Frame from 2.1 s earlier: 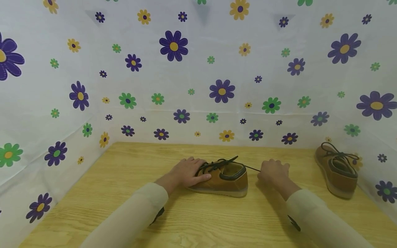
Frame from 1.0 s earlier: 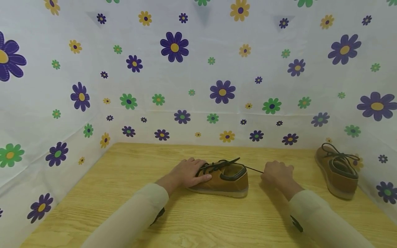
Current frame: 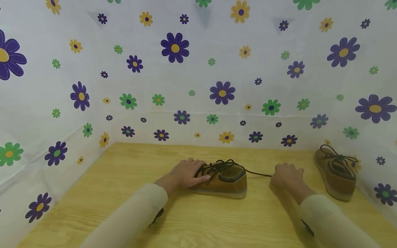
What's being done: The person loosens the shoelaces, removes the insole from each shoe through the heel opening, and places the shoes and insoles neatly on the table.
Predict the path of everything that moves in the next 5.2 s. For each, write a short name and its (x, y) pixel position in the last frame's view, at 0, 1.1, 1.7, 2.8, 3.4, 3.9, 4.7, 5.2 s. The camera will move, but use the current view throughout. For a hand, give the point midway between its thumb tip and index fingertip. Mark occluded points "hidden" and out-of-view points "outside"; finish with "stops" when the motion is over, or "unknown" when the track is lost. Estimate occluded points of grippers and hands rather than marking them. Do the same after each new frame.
right hand: (267, 175) (249, 165) (244, 160) (233, 154) (218, 162) (217, 163) (222, 166) (227, 164)

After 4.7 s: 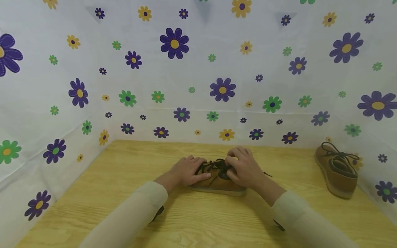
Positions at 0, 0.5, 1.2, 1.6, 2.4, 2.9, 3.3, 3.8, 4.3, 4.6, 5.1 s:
right hand: (222, 164) (227, 162) (235, 161) (236, 160) (242, 162) (246, 163) (249, 164) (253, 166) (258, 166) (261, 167) (266, 168)

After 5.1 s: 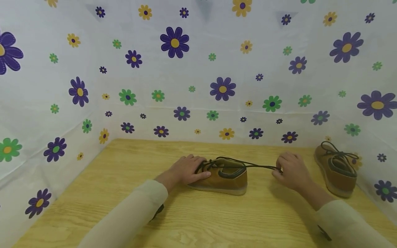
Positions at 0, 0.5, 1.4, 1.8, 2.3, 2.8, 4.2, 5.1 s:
right hand: (266, 167) (275, 173) (259, 172) (247, 167) (234, 158) (221, 160) (223, 163) (219, 171)

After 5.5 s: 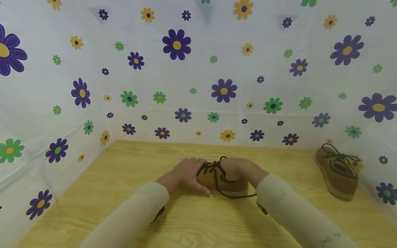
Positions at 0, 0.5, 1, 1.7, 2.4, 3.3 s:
tan and white insole: hidden hidden hidden (229, 169) (232, 167) (237, 167)
right hand: (218, 175) (217, 172) (219, 169) (219, 162) (225, 156) (236, 157)

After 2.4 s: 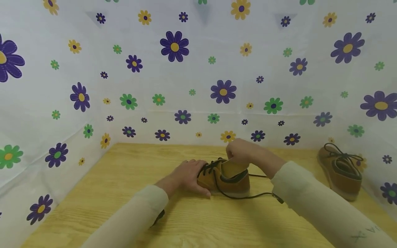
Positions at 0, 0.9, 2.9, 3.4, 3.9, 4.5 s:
tan and white insole: (232, 168) (237, 169) hidden (262, 151) (241, 153) (209, 155)
right hand: (225, 157) (237, 159) unknown

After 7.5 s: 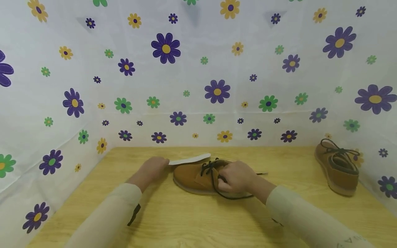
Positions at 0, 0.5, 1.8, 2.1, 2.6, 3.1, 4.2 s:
brown leather lace-up shoe: (210, 178) (224, 176) (258, 169) (267, 166) (281, 165) (290, 165) (297, 165)
tan and white insole: (184, 161) (177, 165) (171, 169) (164, 168) (142, 161) (111, 164) (113, 193)
left hand: (161, 166) (152, 169) (145, 172) (140, 170) (122, 150) (108, 138) (119, 167)
right hand: (218, 177) (231, 175) (258, 170) (265, 168) (279, 169) (286, 168) (288, 162)

